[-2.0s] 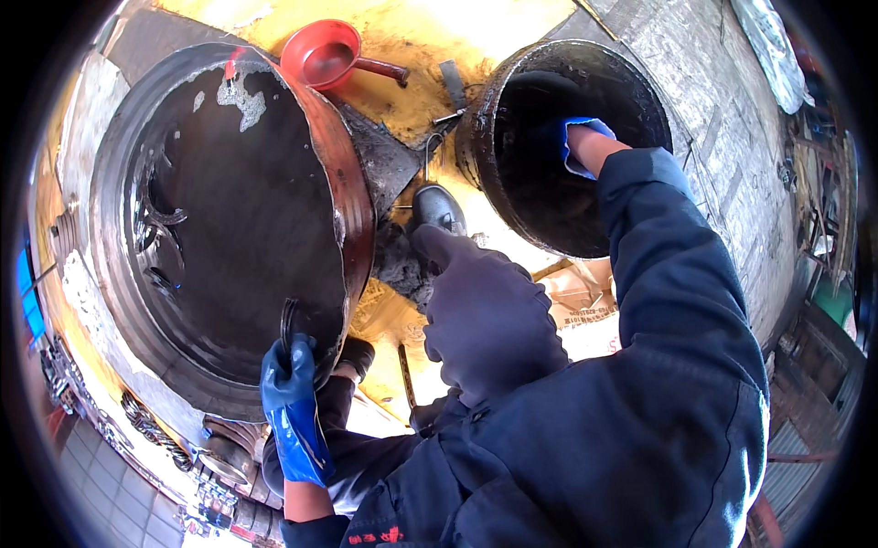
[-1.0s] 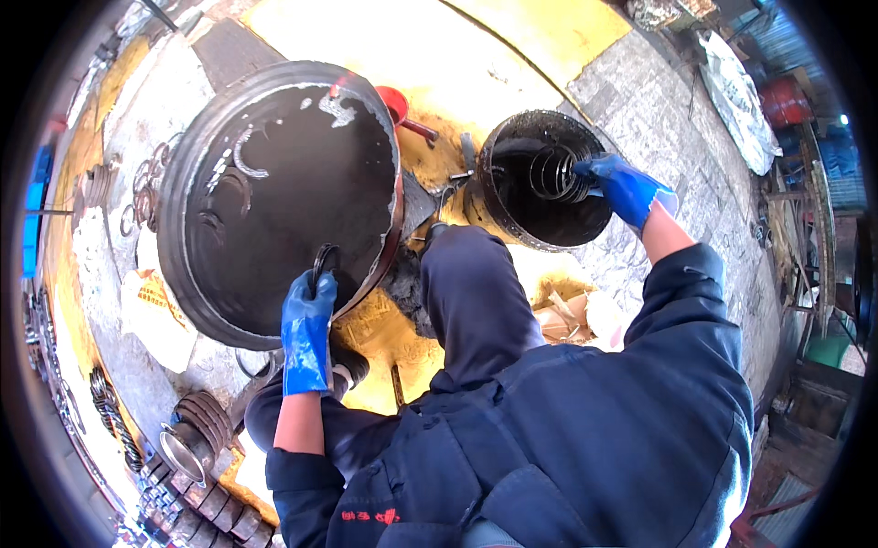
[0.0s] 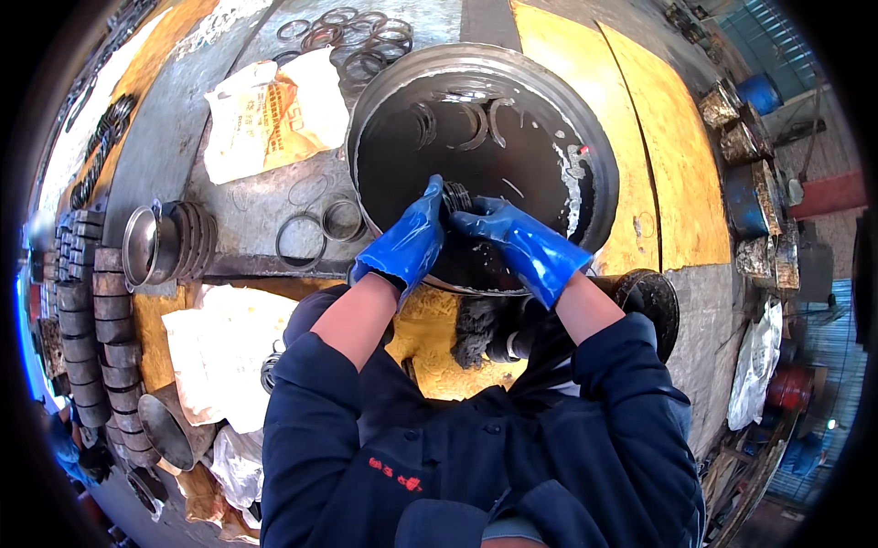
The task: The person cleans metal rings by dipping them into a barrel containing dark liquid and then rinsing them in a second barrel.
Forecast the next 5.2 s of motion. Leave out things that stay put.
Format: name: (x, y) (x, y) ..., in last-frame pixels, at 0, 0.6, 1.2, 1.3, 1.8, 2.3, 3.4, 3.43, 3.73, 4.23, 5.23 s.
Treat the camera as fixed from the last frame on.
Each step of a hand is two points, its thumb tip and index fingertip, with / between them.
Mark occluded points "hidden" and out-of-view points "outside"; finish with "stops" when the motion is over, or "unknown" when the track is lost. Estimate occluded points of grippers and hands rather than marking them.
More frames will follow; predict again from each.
bunch of metal rings: (456, 205) (463, 198) (484, 230) (469, 220) (477, 220) (477, 225) (475, 251) (475, 248) (487, 211) (474, 222) (486, 258)
left hand: (449, 180)/(471, 188) (383, 138)/(425, 141) (387, 117)/(423, 120) (384, 116)/(419, 118) (397, 111)/(428, 118) stops
right hand: (463, 218)/(456, 210) (476, 219)/(473, 212) (495, 234)/(491, 228) (487, 226)/(486, 221) (482, 221)/(481, 219) (478, 223)/(480, 220) (475, 245)/(484, 238) (478, 250)/(488, 236) (478, 228)/(482, 225) (475, 244)/(477, 237) (485, 255)/(490, 251)

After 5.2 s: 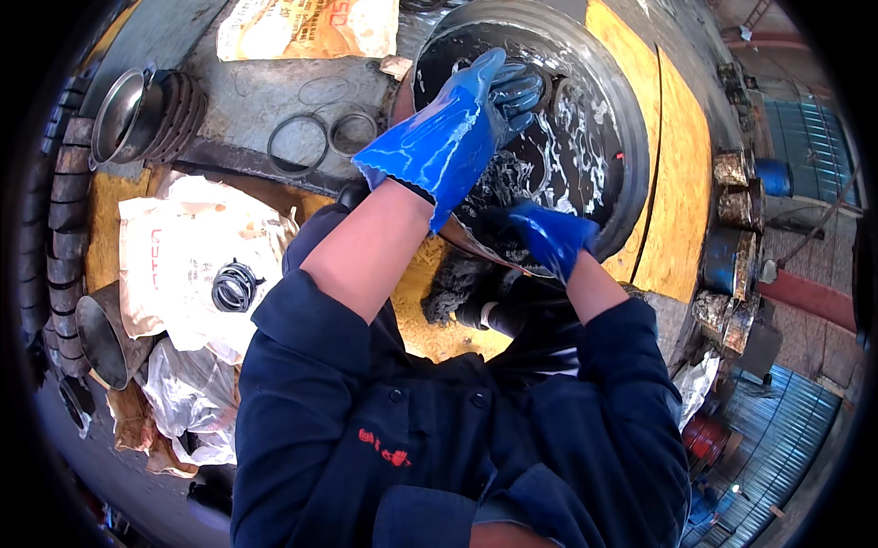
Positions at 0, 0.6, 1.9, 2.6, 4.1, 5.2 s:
bunch of metal rings: (494, 222) (479, 201) (497, 207) (500, 180) (532, 172) (516, 169)
left hand: (499, 52)/(519, 66) (500, 51)/(521, 67) (509, 56)/(527, 72) (502, 54)/(521, 68) (497, 87)/(503, 104) (491, 113)/(522, 139)
right hand: (496, 219)/(498, 217) (490, 196)/(495, 191) (488, 204)/(494, 207) (488, 190)/(492, 186) (549, 164)/(542, 158) (549, 150)/(538, 144)

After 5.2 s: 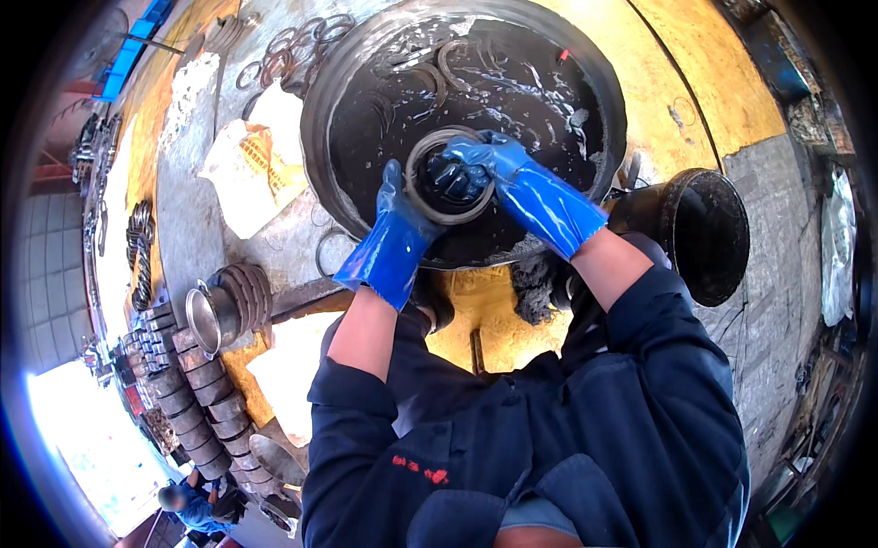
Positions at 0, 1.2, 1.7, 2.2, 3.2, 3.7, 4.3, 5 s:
bunch of metal rings: (450, 175) (485, 190) (478, 198) (486, 197) (482, 199) (484, 191) (482, 188) (503, 203)
left hand: (389, 158)/(437, 147) (389, 142)/(409, 136) (334, 136)/(350, 122) (345, 127)/(366, 109) (348, 126)/(372, 111) (355, 123)/(376, 110) stops
right hand: (454, 137)/(449, 138) (475, 208)/(477, 200) (480, 206)/(487, 197) (478, 205)/(481, 194) (467, 197)/(476, 187) (475, 187)/(489, 172) (475, 193)/(481, 198) (501, 186)/(499, 185)

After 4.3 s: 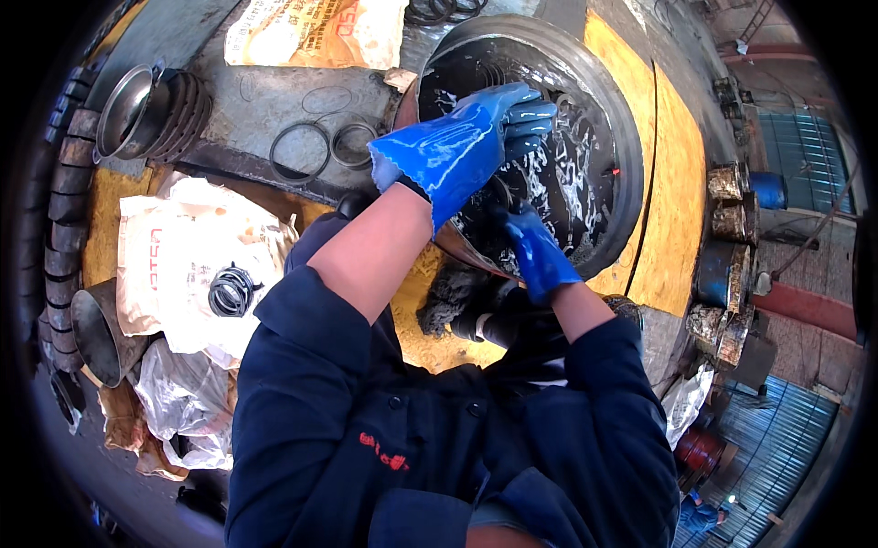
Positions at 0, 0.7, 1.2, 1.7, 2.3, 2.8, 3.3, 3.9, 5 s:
bunch of metal rings: (497, 203) (492, 224) (497, 230) (486, 218) (492, 194) (496, 189) (496, 195) (490, 223) (533, 181)
left hand: (524, 92)/(537, 99) (523, 93)/(540, 100) (517, 112)/(530, 97) (529, 103)/(542, 100) (519, 86)/(536, 97) (528, 91)/(539, 99) (525, 92)/(536, 100) (524, 97)/(536, 105) (551, 184)/(548, 182)
right hand: (492, 202)/(485, 207) (505, 211)/(498, 208) (502, 205)/(493, 206) (496, 203)/(493, 201) (481, 199)/(481, 196) (490, 203)/(491, 203) (489, 212)/(487, 211) (491, 217)/(489, 212) (493, 187)/(494, 180)

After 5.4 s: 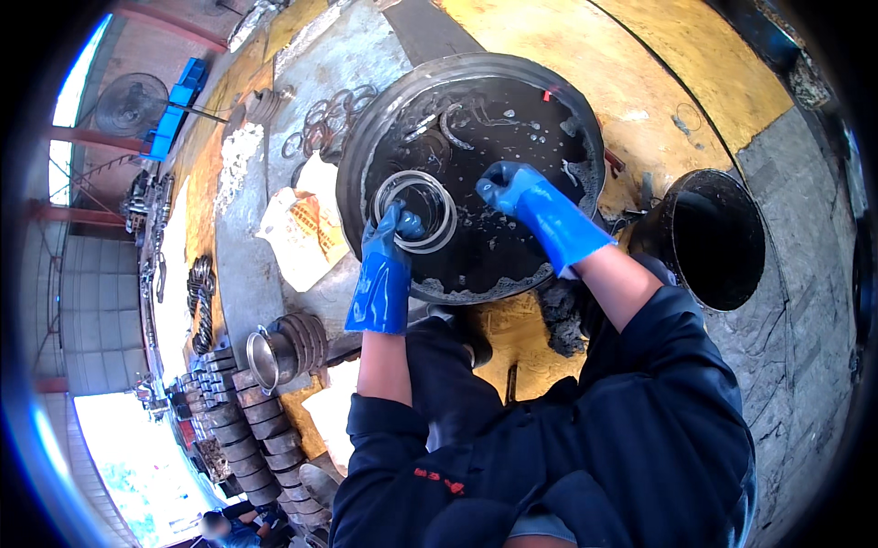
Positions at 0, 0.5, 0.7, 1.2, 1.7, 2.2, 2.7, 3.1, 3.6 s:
bunch of metal rings: (414, 211) (446, 210) (449, 217) (458, 220) (446, 222) (455, 210) (425, 207) (440, 199) (441, 206)
left hand: (395, 205)/(402, 201) (422, 204)/(430, 203) (428, 208)/(438, 209) (442, 219)/(444, 212) (433, 217)/(434, 208) (435, 212)/(434, 204) (386, 212)/(397, 199) (399, 212)/(414, 200) (435, 214)/(435, 203)
right hand: (478, 188)/(488, 184) (480, 185)/(487, 185) (469, 192)/(480, 184) (480, 191)/(489, 188) (463, 197)/(452, 201) (483, 163)/(480, 161) (479, 168)/(474, 184) (475, 169)/(455, 188) (464, 186)/(469, 192)

